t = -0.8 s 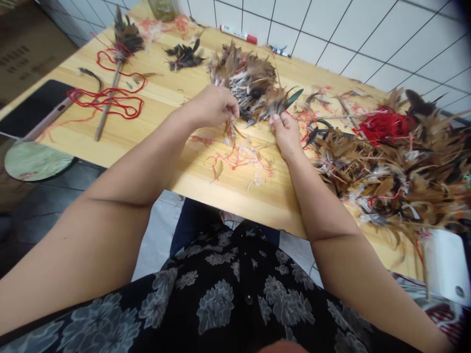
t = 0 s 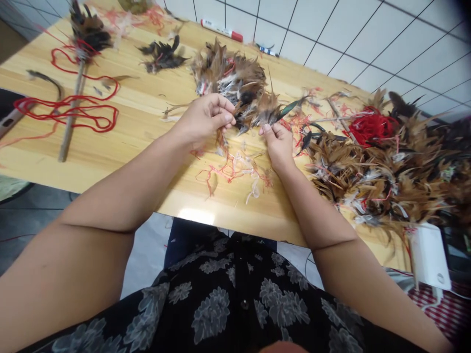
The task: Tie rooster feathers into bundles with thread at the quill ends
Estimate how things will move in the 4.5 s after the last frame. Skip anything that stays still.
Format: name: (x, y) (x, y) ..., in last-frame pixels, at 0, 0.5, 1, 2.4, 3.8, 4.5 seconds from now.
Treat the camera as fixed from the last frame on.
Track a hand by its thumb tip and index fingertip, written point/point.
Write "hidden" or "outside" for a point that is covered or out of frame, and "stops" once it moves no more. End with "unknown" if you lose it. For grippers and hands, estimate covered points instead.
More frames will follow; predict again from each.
small bundle of brown and dark green feathers: (272, 113) (255, 120) (257, 120) (260, 119) (256, 118) (254, 120)
single brown feather: (224, 120) (238, 116) (240, 119) hidden hidden hidden
single brown feather: hidden hidden hidden (223, 133) (234, 117) (239, 121)
left hand: (237, 117)/(228, 114) (241, 130)/(238, 122) (253, 127)/(240, 119) (225, 133)/(225, 130) (244, 130)/(237, 126) (241, 135)/(237, 132)
right hand: (257, 115)/(258, 136) (237, 128)/(243, 147) (238, 128)/(242, 143) (244, 123)/(248, 140) (239, 130)/(245, 142) (232, 135)/(247, 148)

